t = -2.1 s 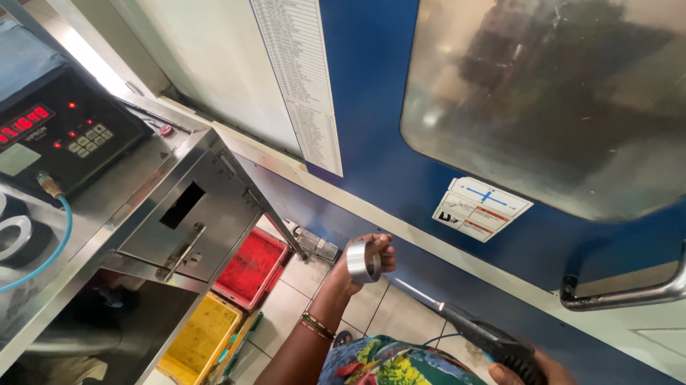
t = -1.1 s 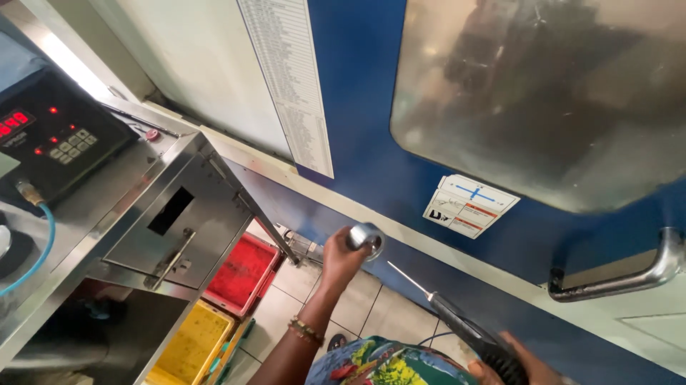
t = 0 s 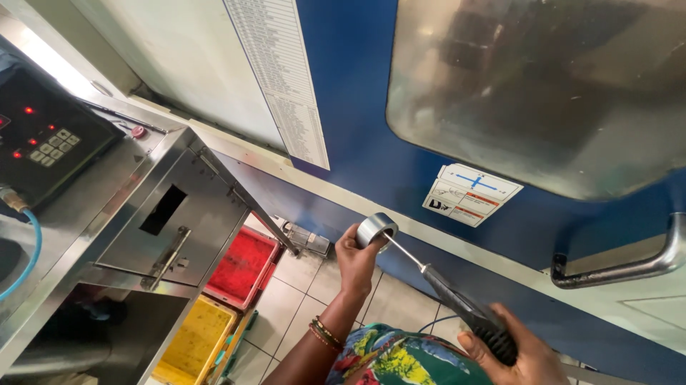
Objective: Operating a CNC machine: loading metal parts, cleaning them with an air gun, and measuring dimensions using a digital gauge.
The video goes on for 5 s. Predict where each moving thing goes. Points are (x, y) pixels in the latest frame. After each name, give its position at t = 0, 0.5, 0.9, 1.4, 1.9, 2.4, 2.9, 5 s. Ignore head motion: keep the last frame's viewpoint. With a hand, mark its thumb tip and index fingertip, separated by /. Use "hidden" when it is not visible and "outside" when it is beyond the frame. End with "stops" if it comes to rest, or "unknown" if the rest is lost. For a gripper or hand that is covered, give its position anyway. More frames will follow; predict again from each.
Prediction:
machined steel ring: (376, 231) (373, 223) (371, 221) (381, 226) (368, 221) (372, 221) (366, 219) outside
left hand: (385, 236)/(379, 226) (376, 220)/(371, 213) (376, 223)/(371, 215) (388, 230)/(382, 220) (372, 221)/(368, 213) (373, 220)/(370, 212) (369, 215)/(365, 208) outside

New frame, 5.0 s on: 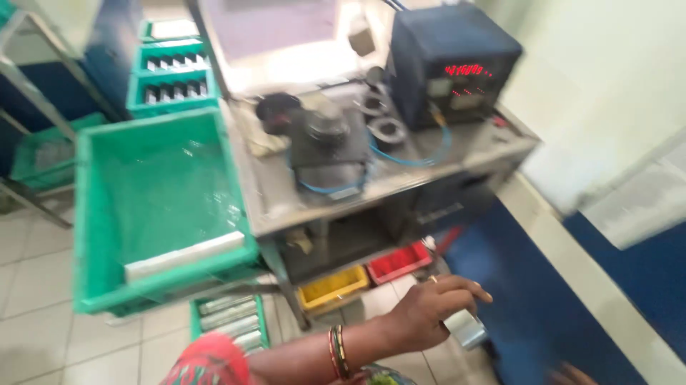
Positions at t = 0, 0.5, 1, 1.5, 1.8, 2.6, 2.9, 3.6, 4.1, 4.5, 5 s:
machined steel ring: (465, 327) (327, 219) (333, 106) (328, 104) (328, 104) (324, 104) (324, 111) (320, 114) (323, 114) (326, 100) (129, 222)
left hand: (448, 318)/(466, 314) (318, 213)/(310, 198) (304, 142)/(311, 147) (301, 139)/(307, 154) (300, 140)/(306, 154) (298, 142)/(303, 157) (299, 143)/(303, 160) (297, 146)/(305, 156) (300, 148)/(308, 156) (278, 120)/(273, 112) (148, 220)/(126, 221)

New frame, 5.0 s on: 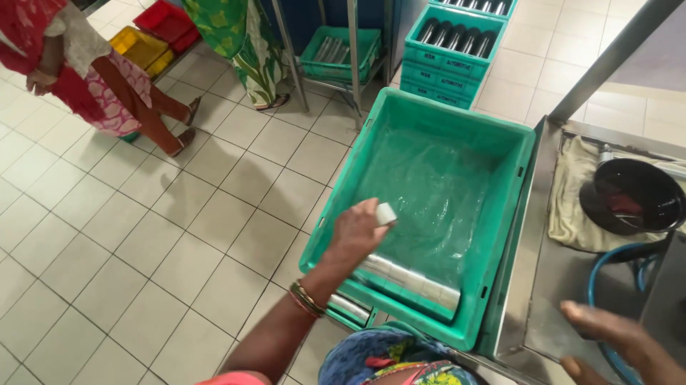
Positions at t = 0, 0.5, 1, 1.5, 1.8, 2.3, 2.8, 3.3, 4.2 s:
machined steel ring: (384, 214) (374, 215) (365, 216) (356, 217) (352, 210) hidden hidden hidden hidden
left hand: (399, 225)/(381, 211) (364, 228)/(362, 225) (355, 196)/(358, 195) (350, 214)/(361, 210) (356, 217)/(360, 210) (352, 251)/(348, 235) (534, 368)/(543, 351) outside outside

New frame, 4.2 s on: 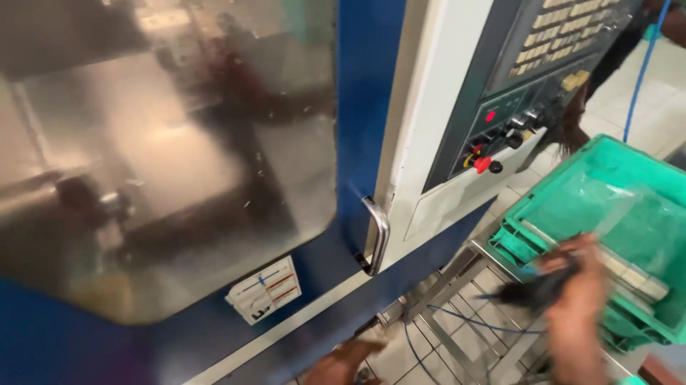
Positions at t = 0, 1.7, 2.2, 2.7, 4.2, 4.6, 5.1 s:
black air gun: (536, 289) hidden (175, 296) outside (166, 225) (184, 244) (199, 244)
steel ring blank: hidden (553, 198) hidden hidden (155, 136) stops
machined steel ring: (113, 202) (113, 202) (113, 202) (113, 202) (162, 197) (177, 195) (175, 201)
blue sliding machine door with window: (198, 176) hidden outside outside stops
right hand: (583, 240)/(567, 251) (542, 204)/(557, 188) unknown

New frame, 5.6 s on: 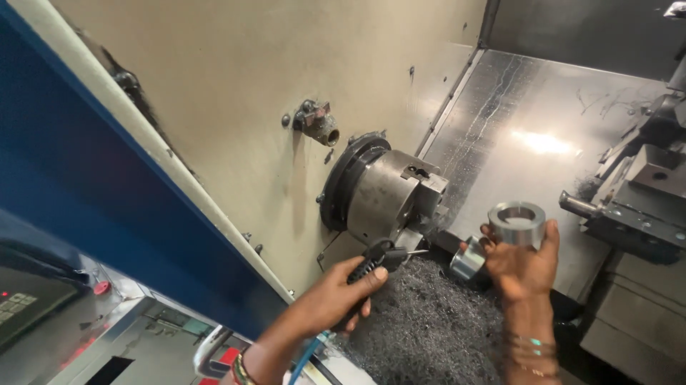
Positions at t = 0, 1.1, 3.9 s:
steel ring blank: (517, 224) (458, 221) (449, 226)
machined steel ring: (468, 259) (446, 254) (449, 258)
left hand: (382, 272)/(380, 270) (396, 285)/(369, 271) unknown
right hand: (552, 222)/(508, 210) (484, 213)/(455, 210) (447, 233)/(463, 221)

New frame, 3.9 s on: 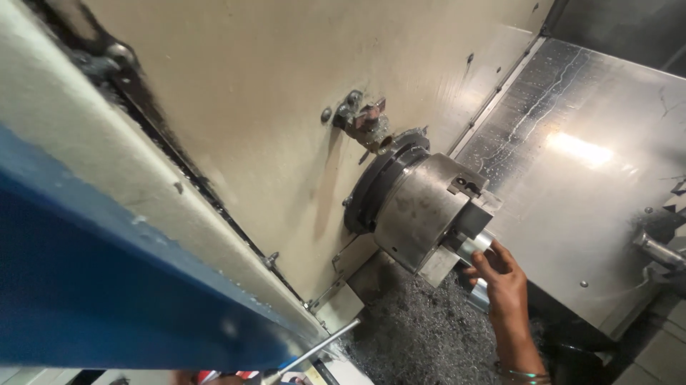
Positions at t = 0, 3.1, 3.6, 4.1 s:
steel ring blank: (475, 246) (482, 251) (478, 250) (465, 259)
right hand: (473, 254)/(491, 241) (470, 262)/(493, 249) (467, 263)/(489, 249) (456, 269)/(475, 255)

